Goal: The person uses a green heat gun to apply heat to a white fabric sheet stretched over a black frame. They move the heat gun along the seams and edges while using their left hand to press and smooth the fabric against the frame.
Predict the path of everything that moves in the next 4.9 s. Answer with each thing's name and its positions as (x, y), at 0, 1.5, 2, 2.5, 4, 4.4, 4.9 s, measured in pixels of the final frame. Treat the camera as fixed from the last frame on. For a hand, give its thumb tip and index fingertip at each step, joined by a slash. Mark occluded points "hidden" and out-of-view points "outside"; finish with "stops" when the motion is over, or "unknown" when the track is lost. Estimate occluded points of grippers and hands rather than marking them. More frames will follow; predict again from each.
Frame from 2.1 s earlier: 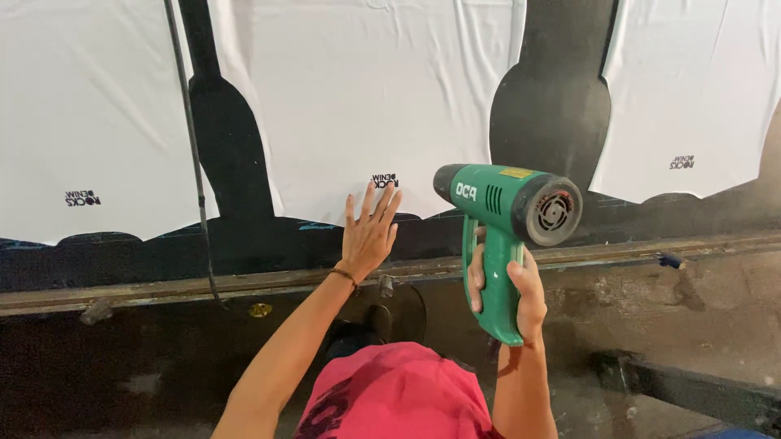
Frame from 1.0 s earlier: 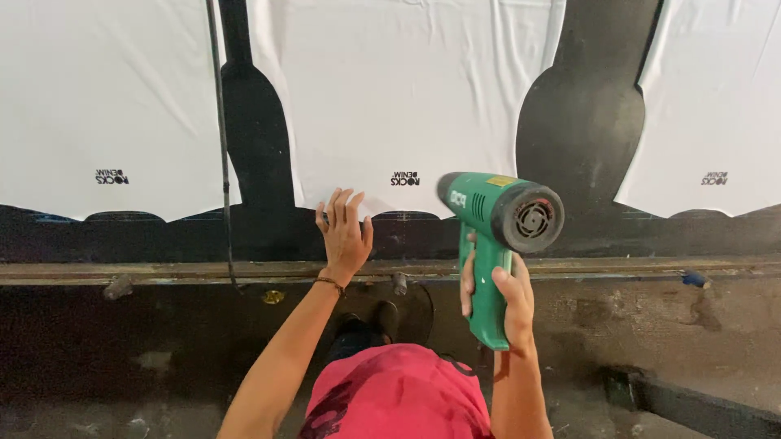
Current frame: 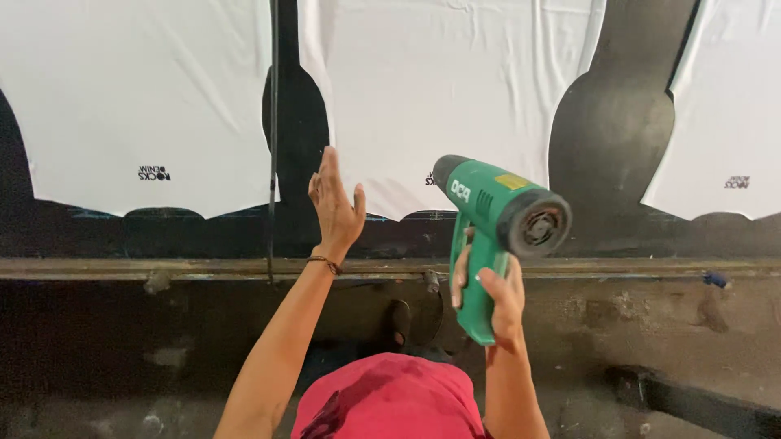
green heat gun: (492, 224) (168, 234) (91, 257) (138, 245) (163, 232) (158, 234) (133, 224)
black power cord: (273, 140) outside outside outside stops
left hand: (359, 183)/(335, 149) (51, 281)/outside outside (111, 188)/(54, 150) (189, 204)/(174, 177) (180, 201)/(168, 177) (169, 204)/(161, 182)
right hand: (487, 271)/(465, 231) (137, 290)/(183, 225) (61, 301)/(99, 246) (128, 287)/(139, 242) (158, 269)/(155, 237) (157, 273)/(152, 236) (120, 268)/(130, 225)

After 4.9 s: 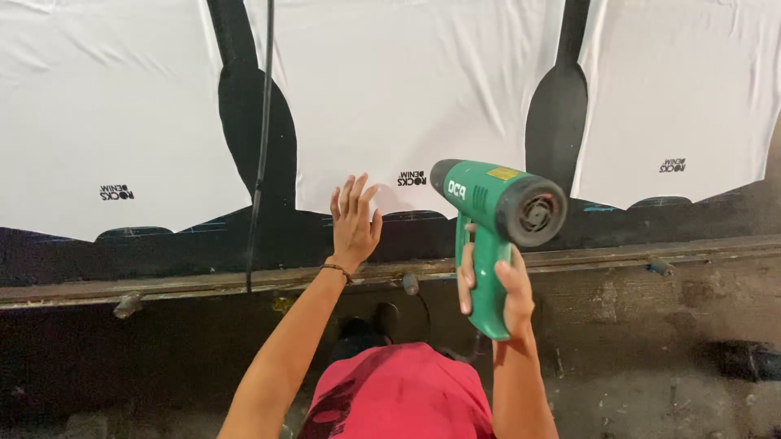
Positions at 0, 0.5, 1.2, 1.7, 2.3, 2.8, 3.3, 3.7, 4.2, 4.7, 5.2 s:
green heat gun: (492, 222) (501, 228) (502, 225) (528, 234) (511, 232) (526, 241) (516, 242) (523, 245) (507, 243) (493, 242) (464, 254)
left hand: (378, 207)/(378, 186) (387, 210)/(389, 188) (394, 215)/(397, 190) (414, 218)/(424, 190) (392, 216)/(395, 191) (384, 237)/(380, 212) (363, 209)/(354, 186) (354, 203)/(344, 180) (359, 204)/(349, 182) (358, 200)/(346, 177) (313, 178)/(273, 151)
right hand: (504, 263)/(464, 224) (514, 264)/(478, 232) (514, 263)/(475, 229) (536, 273)/(500, 235) (530, 271)/(483, 235) (543, 281)/(498, 246) (533, 284)/(487, 249) (536, 288)/(493, 251) (527, 284)/(478, 249) (472, 306)/(468, 251) (437, 306)/(435, 272)

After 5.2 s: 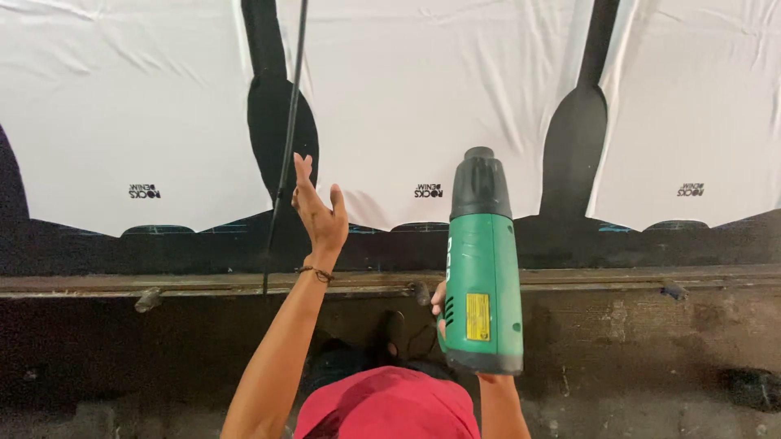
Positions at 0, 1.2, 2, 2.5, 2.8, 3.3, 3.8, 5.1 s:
green heat gun: (481, 268) (348, 270) (262, 267) (167, 279) (123, 298) (127, 274) (128, 259) (150, 261)
black power cord: (289, 146) (237, 152) (5, 168) outside outside (14, 149) stops
left hand: (333, 185)/(297, 156) (266, 237)/(245, 214) (89, 258)/(50, 231) outside (24, 232)/outside (126, 225)/(81, 195) (158, 247)/(138, 219) (172, 224)/(153, 189)
right hand: (451, 318)/(451, 284) (334, 299)/(320, 281) (222, 327)/(239, 286) (126, 340)/(125, 306) (86, 358)/(119, 299) (119, 312)/(113, 278) (127, 289)/(118, 263) (157, 284)/(138, 266)

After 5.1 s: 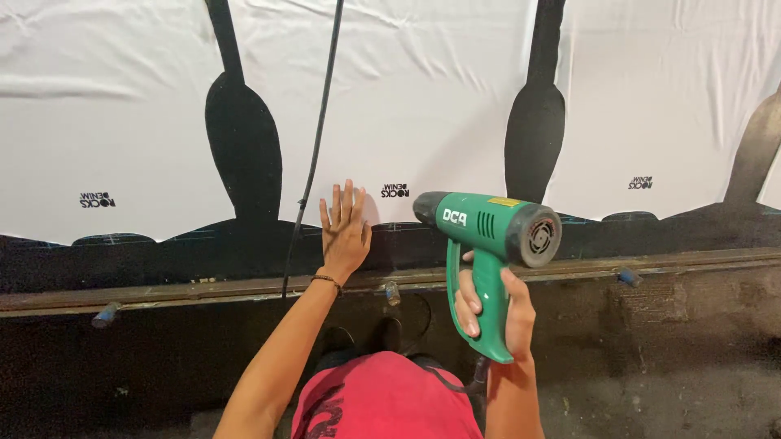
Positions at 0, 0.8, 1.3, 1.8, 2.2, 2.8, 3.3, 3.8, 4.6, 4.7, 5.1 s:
green heat gun: (488, 248) (487, 245) (494, 250) (481, 249) (485, 246) (481, 257) (485, 251) (530, 256) (486, 251) (481, 251) (490, 253)
left hand: (365, 222)/(362, 187) (363, 222)/(362, 188) (364, 223)/(365, 192) (366, 219)/(366, 191) (367, 217)/(366, 186) (369, 220)/(369, 191) (378, 225)/(387, 196) (395, 229)/(409, 199) (365, 225)/(363, 193) stops
right hand: (511, 267)/(464, 253) (509, 271)/(465, 254) (520, 273)/(472, 259) (513, 269)/(459, 255) (502, 270)/(457, 250) (504, 284)/(459, 270) (499, 279)/(463, 261) (539, 290)/(503, 261) (506, 282)/(463, 261) (492, 284)/(456, 264) (507, 278)/(468, 263)

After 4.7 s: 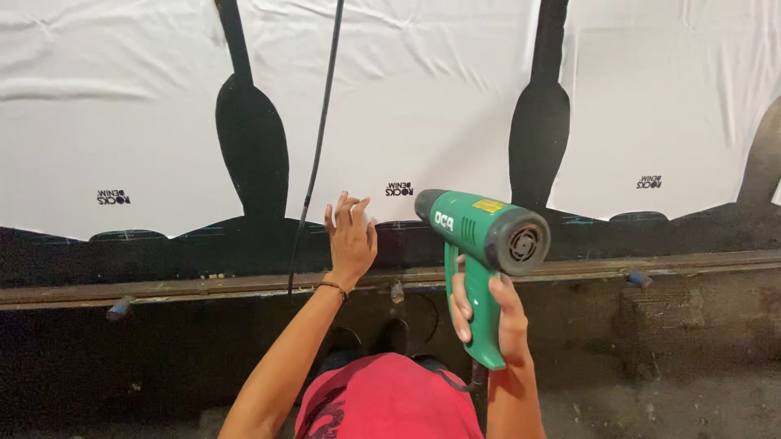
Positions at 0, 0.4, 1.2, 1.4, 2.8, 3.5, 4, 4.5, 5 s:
green heat gun: (481, 249) (490, 250) (481, 247) (485, 248) (262, 254) (152, 266) (80, 273) (102, 262) (127, 256)
black power cord: (318, 149) (318, 149) (318, 149) (315, 155) (14, 153) outside outside outside outside
left hand: (369, 224)/(368, 200) (370, 222)/(366, 194) (354, 201)/(328, 171) (350, 191)/(303, 161) (153, 246)/(89, 238) outside (32, 195)/outside (135, 244)/(113, 209) (130, 233)/(105, 205)
right hand: (492, 281)/(457, 261) (507, 276)/(468, 261) (492, 272)/(458, 262) (496, 280)/(460, 263) (224, 311)/(230, 270) (126, 317)/(139, 282) (79, 306)/(68, 286) (109, 288)/(83, 273) (146, 278)/(104, 269)

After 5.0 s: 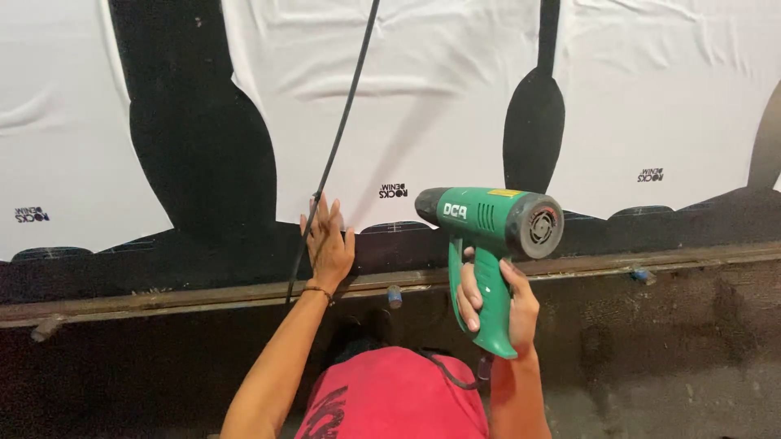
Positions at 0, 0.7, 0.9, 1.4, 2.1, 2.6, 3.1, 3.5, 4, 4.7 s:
green heat gun: (488, 241) (477, 239) (476, 238) (494, 241) (472, 241) (488, 238) (481, 244) (478, 240) (516, 246) (484, 245)
left hand: (350, 228)/(339, 200) (359, 215)/(353, 196) (354, 215)/(353, 211) (367, 216)/(363, 204) (368, 211)/(362, 189) (375, 219)/(370, 196) (375, 220)/(369, 199) (389, 227)/(385, 198) (405, 231)/(410, 200) (364, 220)/(359, 195)
right hand: (511, 262)/(465, 254) (497, 261)/(455, 248) (487, 264)/(456, 242) (501, 269)/(472, 255) (496, 261)/(452, 256) (510, 259)/(465, 252) (512, 265)/(461, 258) (499, 263)/(460, 249) (529, 275)/(490, 256) (507, 270)/(465, 251)

